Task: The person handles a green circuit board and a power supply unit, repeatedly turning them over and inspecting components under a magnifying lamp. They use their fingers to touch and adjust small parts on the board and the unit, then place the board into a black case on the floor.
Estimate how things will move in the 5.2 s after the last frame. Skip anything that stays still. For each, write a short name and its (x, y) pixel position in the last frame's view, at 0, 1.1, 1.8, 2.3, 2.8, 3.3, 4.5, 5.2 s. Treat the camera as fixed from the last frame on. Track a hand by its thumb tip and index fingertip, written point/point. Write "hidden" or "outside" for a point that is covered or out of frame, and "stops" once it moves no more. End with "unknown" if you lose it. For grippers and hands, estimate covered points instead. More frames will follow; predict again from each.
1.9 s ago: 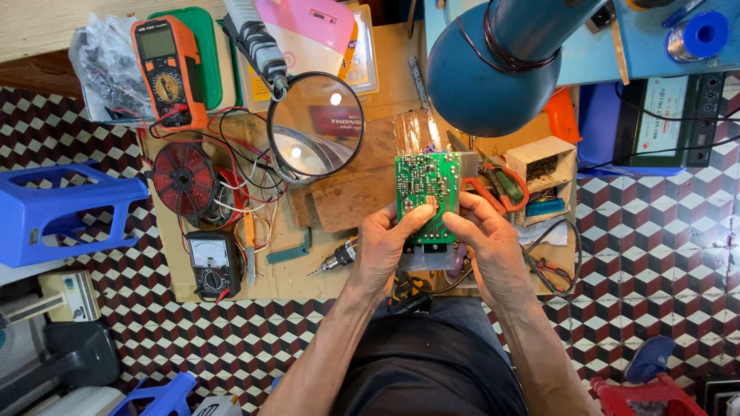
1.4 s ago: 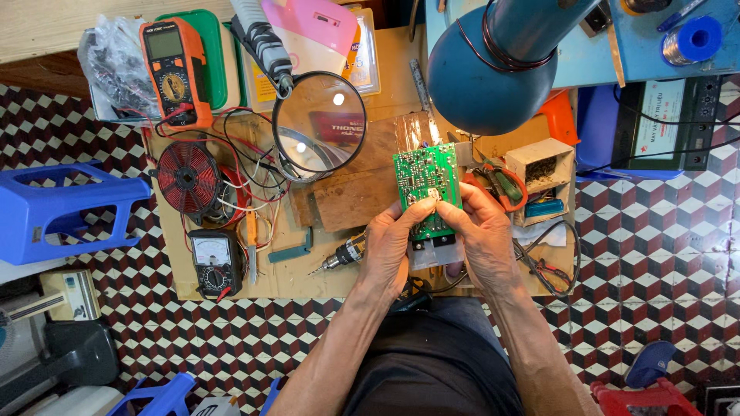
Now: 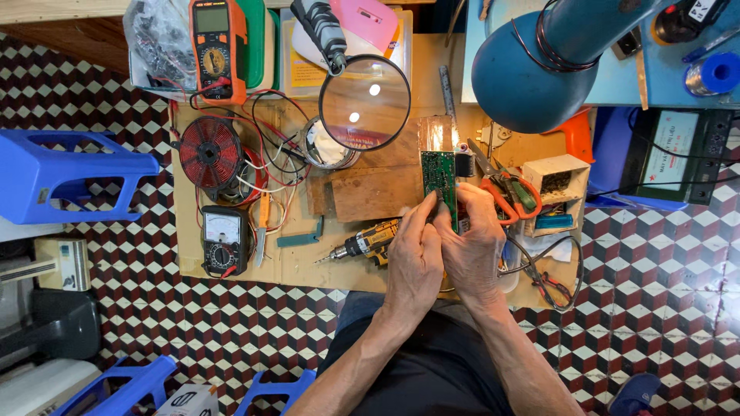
green circuit board with heatsink: (443, 196) (434, 210) (443, 212) (443, 209) (444, 209) (445, 210) (451, 214) (453, 219)
left hand: (428, 226)/(430, 193) (417, 199)/(433, 201) (424, 198)/(441, 205) (427, 194)/(444, 198) (429, 194)/(444, 205) (431, 195)/(446, 207) (431, 195)/(440, 199) (437, 197)/(450, 207)
right hand: (441, 204)/(454, 189) (437, 231)/(436, 206) (454, 204)/(465, 182) (454, 208)/(461, 183) (453, 207)/(459, 183) (454, 209)/(462, 185) (464, 207)/(471, 181) (459, 209)/(465, 185)

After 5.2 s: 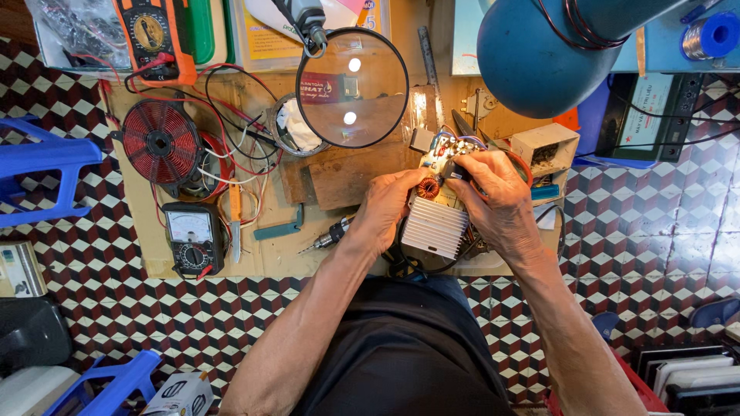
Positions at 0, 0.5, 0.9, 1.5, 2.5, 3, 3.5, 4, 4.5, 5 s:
left hand: (422, 171)/(436, 180) (427, 176)/(442, 183) (433, 175)/(447, 186) (436, 175)/(447, 190) (434, 176)/(445, 190) (434, 177)/(445, 191) (436, 178)/(445, 187) (437, 180)/(445, 187) (436, 180)/(445, 197) (436, 181)/(445, 189)
right hand: (450, 184)/(455, 158) (456, 188)/(466, 161) (460, 188)/(467, 161) (457, 190)/(466, 165) (457, 192)/(466, 167) stops

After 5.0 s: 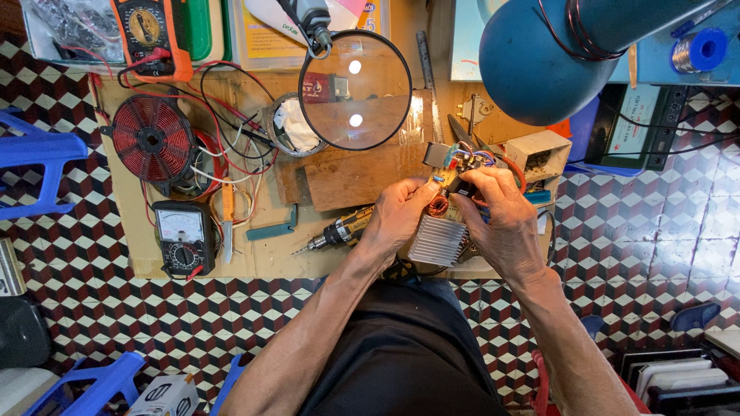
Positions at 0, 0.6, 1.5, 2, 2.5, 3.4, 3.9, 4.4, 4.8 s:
green circuit board with heatsink: (445, 203) (446, 203) (444, 189) (447, 190) (450, 183) (463, 180) (466, 180) (457, 174) (457, 175)
small copper plate: hidden hidden hidden hidden (449, 181) (466, 177) (470, 176) (462, 171) (462, 171)
left hand: (435, 183)/(443, 191) (434, 183)/(444, 198) (424, 181)/(434, 190) (434, 182)/(446, 179) (431, 187)/(443, 170) (446, 178)/(452, 165) (454, 177)/(466, 164) (444, 169)/(455, 152) (445, 172)/(450, 153)
right hand: (453, 198)/(464, 175) (454, 198)/(466, 173) (417, 235)/(463, 178) (432, 222)/(466, 169) (453, 215)/(453, 172) (480, 210)/(463, 180) (479, 209)/(464, 176) (475, 203)/(490, 171) (462, 182)/(483, 175)

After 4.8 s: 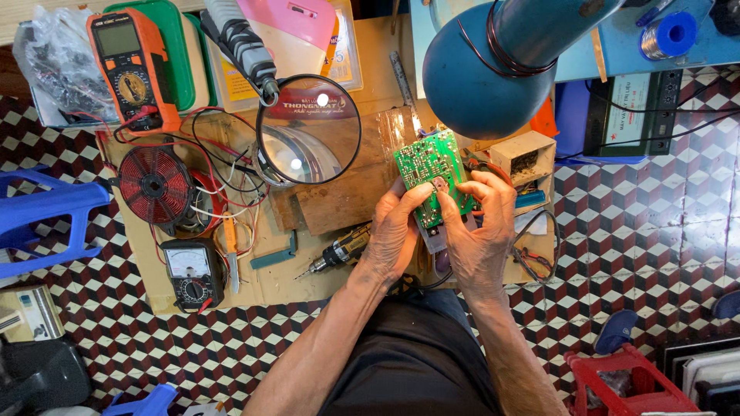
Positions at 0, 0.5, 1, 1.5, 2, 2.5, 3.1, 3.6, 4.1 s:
small copper plate: (439, 185) (439, 183) (458, 184) (456, 182) (457, 184) (456, 183) (456, 185) stops
right hand: (441, 195)/(460, 187) (440, 194)/(450, 188) (463, 195)/(461, 192) (460, 197)/(463, 197) (460, 198)/(465, 196) (458, 197)/(464, 197) (459, 198)/(462, 198) (455, 201)/(457, 200) (453, 200)/(455, 200)

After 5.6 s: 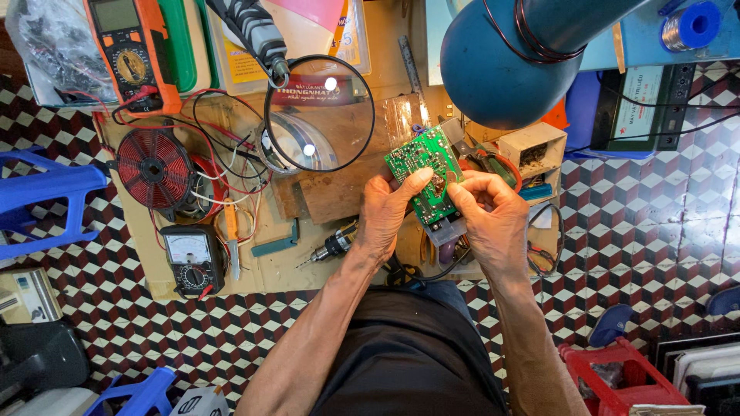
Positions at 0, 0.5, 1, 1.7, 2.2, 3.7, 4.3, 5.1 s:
small copper plate: (451, 177) (452, 177) (454, 177) (455, 176) (457, 176) (483, 168) (452, 175) (451, 177)
left hand: (424, 175)/(428, 163) (425, 174)/(430, 164) (424, 174)/(434, 166) (425, 177)/(432, 170) (427, 178)/(435, 171) (423, 166)/(433, 164) (433, 173)/(447, 172) (433, 175)/(447, 178)
right hand: (454, 188)/(455, 189) (453, 188)/(456, 191) (456, 189)/(457, 190) (457, 187)/(459, 189) (459, 186)/(460, 189) (484, 183)/(487, 179) (467, 182)/(464, 174) (463, 183)/(463, 178)

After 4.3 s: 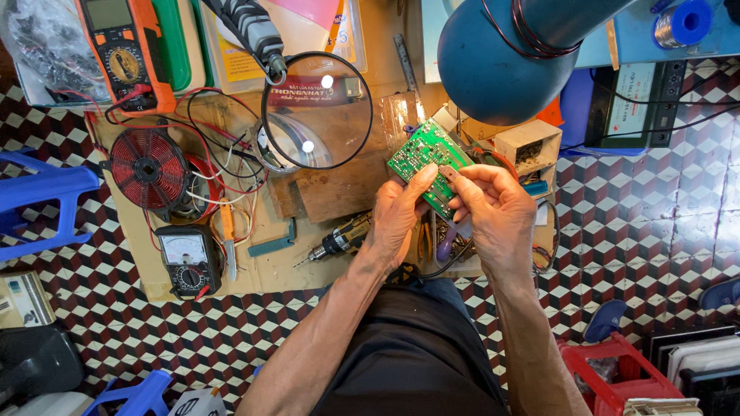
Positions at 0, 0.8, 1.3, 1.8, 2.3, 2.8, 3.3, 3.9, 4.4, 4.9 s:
right hand: (461, 179)/(458, 172) (458, 181)/(457, 175) (455, 182)/(454, 177) (458, 181)/(457, 178) (454, 181)/(453, 179) (448, 187)/(455, 177) (445, 189)/(452, 176) (442, 190)/(452, 177) (444, 194)/(457, 179) (453, 180)/(455, 161)

